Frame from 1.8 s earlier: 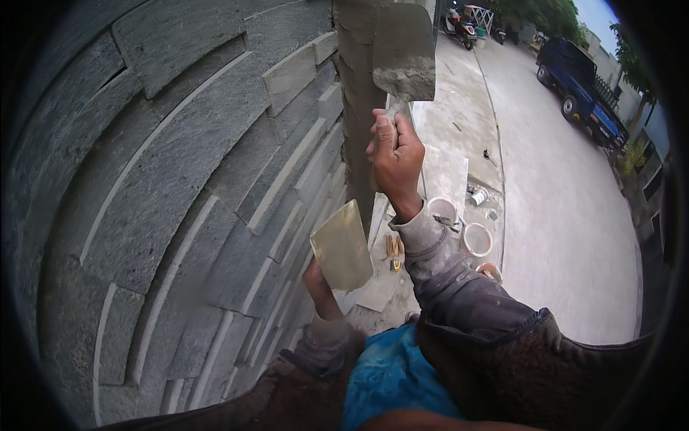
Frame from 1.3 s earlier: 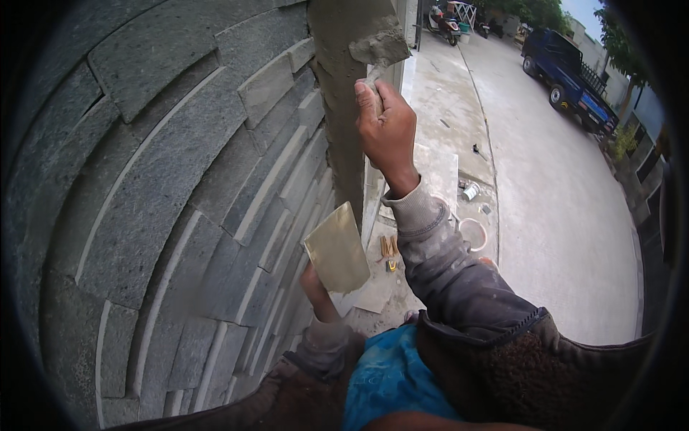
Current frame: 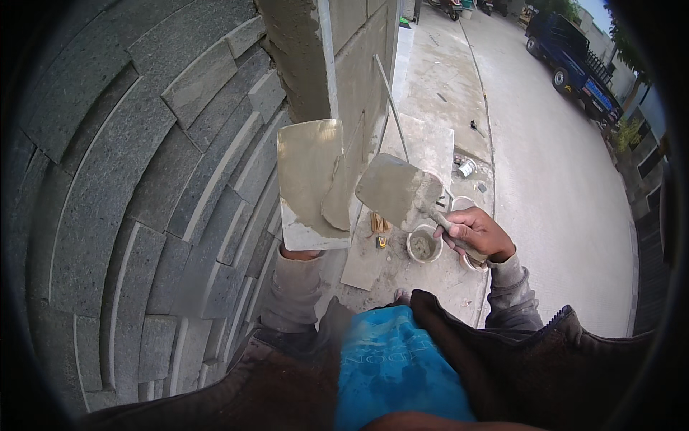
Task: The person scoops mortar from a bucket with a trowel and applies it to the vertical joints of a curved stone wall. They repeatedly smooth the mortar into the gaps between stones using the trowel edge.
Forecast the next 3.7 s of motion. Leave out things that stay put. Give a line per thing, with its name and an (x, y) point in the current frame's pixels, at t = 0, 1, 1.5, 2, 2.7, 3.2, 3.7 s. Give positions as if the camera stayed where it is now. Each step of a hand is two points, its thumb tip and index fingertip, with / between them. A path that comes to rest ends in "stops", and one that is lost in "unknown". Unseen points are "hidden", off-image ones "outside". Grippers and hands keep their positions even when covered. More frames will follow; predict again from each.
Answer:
mortar trowel with wooden handle: (409, 197) outside outside outside outside (490, 172) (441, 250)
flat rectangular metal plastering float: (313, 185) (313, 202) (318, 205) (316, 207) (327, 213) (362, 239) (380, 267)
left hand: (297, 186)/(310, 154) (295, 208)/(303, 179) (312, 207)/(307, 179) (285, 216)/(310, 188) (298, 221)/(329, 193) (337, 235)/(365, 227) (368, 264)/(381, 259)
right hand: (449, 231)/(445, 239) outside/(458, 8) outside unknown

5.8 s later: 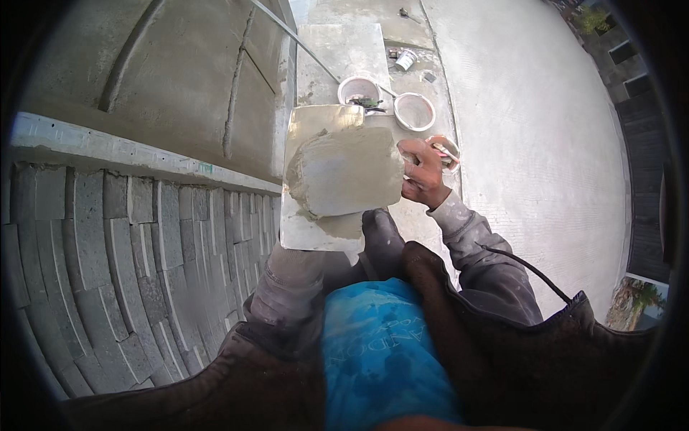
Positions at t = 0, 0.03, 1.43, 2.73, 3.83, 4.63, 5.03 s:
mortar trowel with wooden handle: (366, 169) (366, 172) (338, 148) (212, 94) hidden hidden hidden
flat rectangular metal plastering float: (321, 181) (320, 186) (252, 180) (186, 223) (171, 264) (192, 233) (204, 230)
left hand: (314, 183)/(334, 155) (316, 185)/(337, 155) (278, 169)/(236, 144) (165, 248)/(161, 200) (185, 268)/(150, 226) (181, 245)/(179, 203) (200, 238)/(193, 198)
right hand: (387, 172)/(384, 159) (389, 176)/(387, 164) (401, 145)/(407, 171) (315, 143)/(309, 113) unknown

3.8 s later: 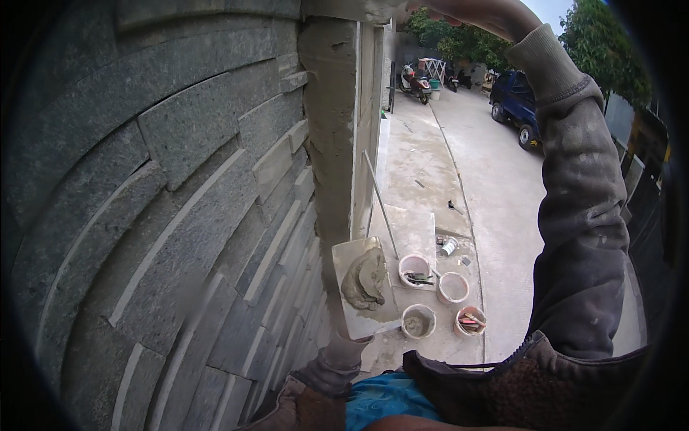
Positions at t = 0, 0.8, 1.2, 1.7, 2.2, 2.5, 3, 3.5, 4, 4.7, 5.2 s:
mortar trowel with wooden handle: (371, 9) (375, 15) (368, 33) (373, 19) (474, 215) (436, 266) (419, 242) (418, 172) (403, 17) (413, 10) (364, 7)
flat rectangular metal plastering float: (365, 287) (361, 286) (370, 288) (364, 290) (341, 259) (317, 250) (337, 254) (339, 242) (349, 247) (361, 257) (360, 265)
left hand: (381, 289)/(366, 258) (353, 289)/(356, 267) (370, 290)/(368, 268) (352, 293)/(357, 264) (325, 273)/(334, 246) (305, 268)/(314, 242) (321, 267)/(328, 232) (319, 255)/(332, 227) (322, 249)/(342, 225) (335, 259)/(357, 238) (329, 267)/(354, 245)
right hand: outside outside/(426, 7) (412, 15)/(425, 29) (425, 8)/(435, 22) (502, 224)/(504, 212) (467, 277)/(468, 263) (447, 260)/(454, 250) (457, 211)/(465, 200) (451, 37)/(455, 55) (461, 2)/(470, 20) outside

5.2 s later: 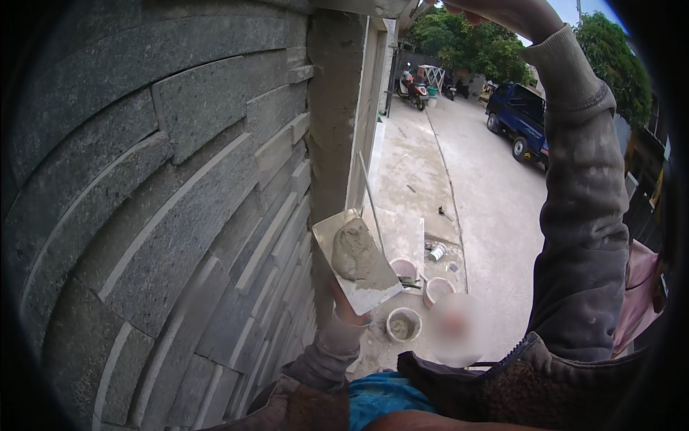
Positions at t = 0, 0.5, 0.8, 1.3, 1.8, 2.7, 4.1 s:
mortar trowel with wooden handle: (382, 6) (407, 3) (391, 9) (397, 8) (386, 17) (431, 97) (391, 8)
flat rectangular metal plastering float: (356, 261) (379, 262) (365, 262) (358, 272) (356, 273) (353, 281) (362, 284)
left hand: (326, 261)/(352, 241) (349, 263)/(381, 246) (335, 264)/(365, 246) (332, 272)/(354, 255) (327, 275)/(351, 259) (330, 283)/(345, 267) (335, 286)/(358, 271)
right hand: outside/(438, 1) outside outside outside outside/(422, 9) (476, 102)/(479, 109) outside/(429, 4)

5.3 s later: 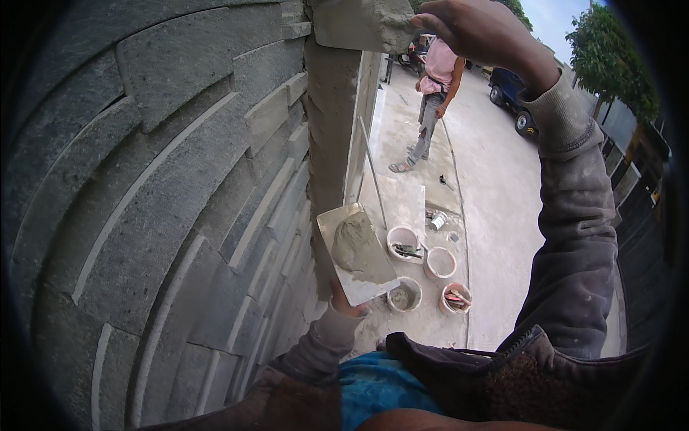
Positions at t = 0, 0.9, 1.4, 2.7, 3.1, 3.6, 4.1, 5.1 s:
mortar trowel with wooden handle: (377, 24) (373, 256) (436, 262) (415, 237) (400, 194) (344, 103) (360, 89) (361, 152)
flat rectangular metal plastering float: (357, 253) (350, 250) (370, 245) (353, 224) (343, 249) (323, 279) (319, 285) (320, 288)
left hand: (333, 256)/(354, 242) (331, 250)/(356, 233) (346, 232)/(368, 218) (332, 222)/(357, 199) (317, 243)/(337, 222) (298, 274)/(323, 256) (289, 277)/(319, 260) (291, 279)/(316, 264)
right hand: (426, 16)/(447, 31) (424, 247)/(423, 263) (472, 259)/(467, 267) (440, 239)/(443, 230) (409, 220)/(412, 208) (331, 152)/(326, 157) (338, 130)/(331, 138) (345, 196)/(344, 200)

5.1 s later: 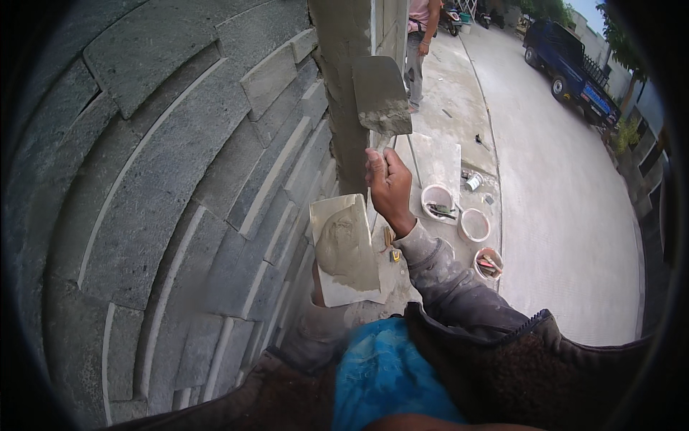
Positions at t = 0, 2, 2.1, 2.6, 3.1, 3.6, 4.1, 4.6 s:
mortar trowel with wooden handle: (382, 108) (417, 76) (418, 75) (355, 40) (364, 74) (422, 190) (422, 174) (350, 147)
flat rectangular metal plastering float: (344, 250) (354, 247) (353, 245) (348, 245) (345, 242) (338, 207) (334, 228) (326, 267)
left hand: (314, 241)/(340, 226) (327, 239)/(352, 222) (327, 238)/(352, 221) (319, 238)/(342, 223) (313, 238)/(338, 223) (310, 216)/(344, 187) (309, 244)/(331, 211) (307, 282)/(331, 253)
right hand: (367, 155)/(367, 159) (384, 115)/(392, 127) (385, 118)/(391, 129) (340, 89)/(353, 95) (361, 121)/(361, 130) (450, 234)/(432, 244) (419, 221)/(426, 219) (343, 180)/(350, 185)

